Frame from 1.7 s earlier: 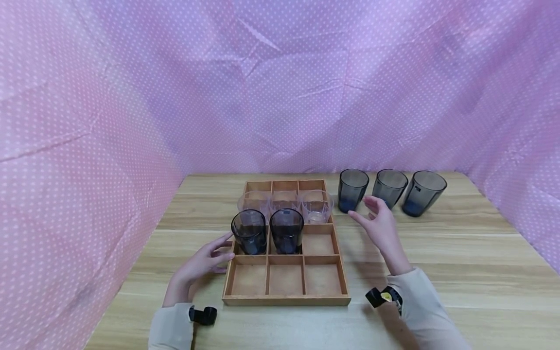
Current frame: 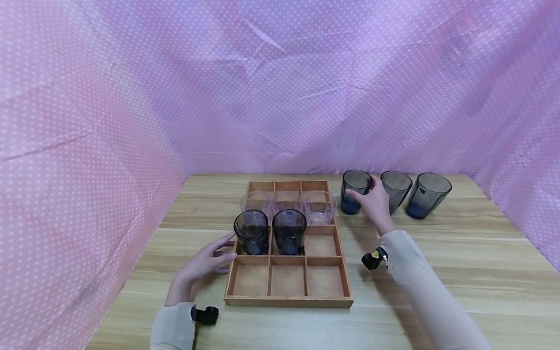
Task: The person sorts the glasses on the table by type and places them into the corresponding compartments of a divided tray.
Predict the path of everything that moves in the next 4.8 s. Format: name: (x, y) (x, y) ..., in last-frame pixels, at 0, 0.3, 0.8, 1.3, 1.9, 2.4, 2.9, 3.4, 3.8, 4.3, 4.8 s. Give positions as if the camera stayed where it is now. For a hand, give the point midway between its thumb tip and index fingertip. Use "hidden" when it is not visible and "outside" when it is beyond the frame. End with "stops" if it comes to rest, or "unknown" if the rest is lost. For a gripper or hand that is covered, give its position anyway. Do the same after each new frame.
smoky gray glass tumbler: (355, 192) (354, 192) (357, 195) (365, 200) (364, 209) (351, 215) (336, 219) (332, 223) (329, 227) (327, 230) (326, 231)
right hand: (360, 182) (359, 183) (363, 186) (372, 191) (371, 199) (357, 206) (341, 209) (338, 214) (334, 219) (330, 223) (330, 224)

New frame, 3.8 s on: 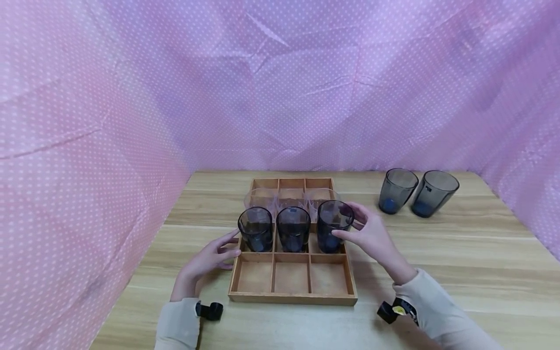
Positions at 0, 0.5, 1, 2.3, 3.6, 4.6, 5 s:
right hand: (338, 218) (335, 222) (335, 223) (370, 214) (410, 212) (413, 189) (413, 184)

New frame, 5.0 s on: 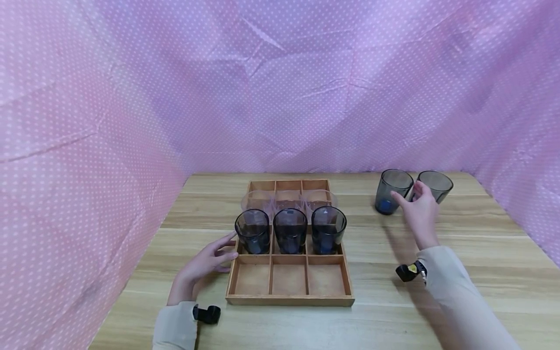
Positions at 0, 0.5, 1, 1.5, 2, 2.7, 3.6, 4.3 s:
smoky gray glass tumbler: (393, 192) (393, 192) (392, 191) (392, 194) (392, 202) (391, 216) (381, 234) (356, 243)
right hand: (408, 185) (402, 184) (397, 184) (399, 185) (401, 193) (401, 208) (387, 227) (359, 234)

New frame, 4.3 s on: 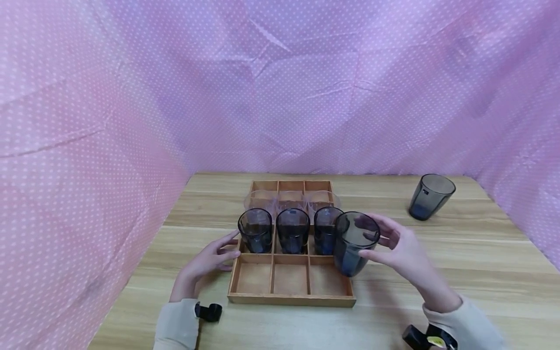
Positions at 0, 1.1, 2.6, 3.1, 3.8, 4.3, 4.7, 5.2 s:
smoky gray glass tumbler: (355, 242) (258, 253) (253, 263) (252, 266) stops
right hand: (359, 234) (260, 246) (253, 260) (252, 263) (251, 265) (264, 261) (277, 258) (299, 262)

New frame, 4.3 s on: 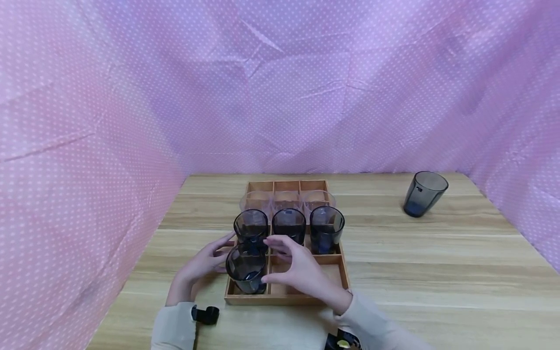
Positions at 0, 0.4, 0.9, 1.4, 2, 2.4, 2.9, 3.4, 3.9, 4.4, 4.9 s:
right hand: (260, 261) (273, 258) (295, 261) (322, 259) (355, 253) (386, 246) (418, 237) (434, 219) (440, 200) (438, 191) (434, 187)

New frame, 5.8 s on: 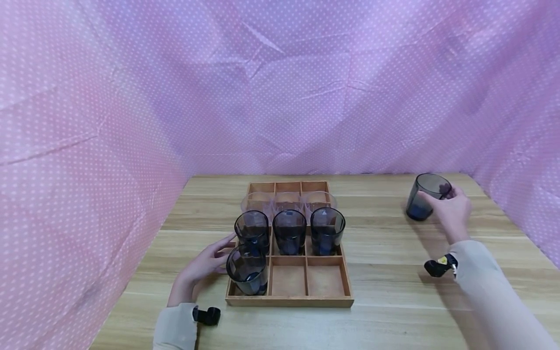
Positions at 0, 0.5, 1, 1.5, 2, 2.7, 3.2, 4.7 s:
smoky gray glass tumbler: (428, 196) (419, 204) (413, 217) (400, 229) (378, 238) (345, 254) (314, 258) (284, 265)
right hand: (429, 191) (424, 195) (419, 210) (406, 221) (383, 232) (348, 247) (315, 250) (286, 264)

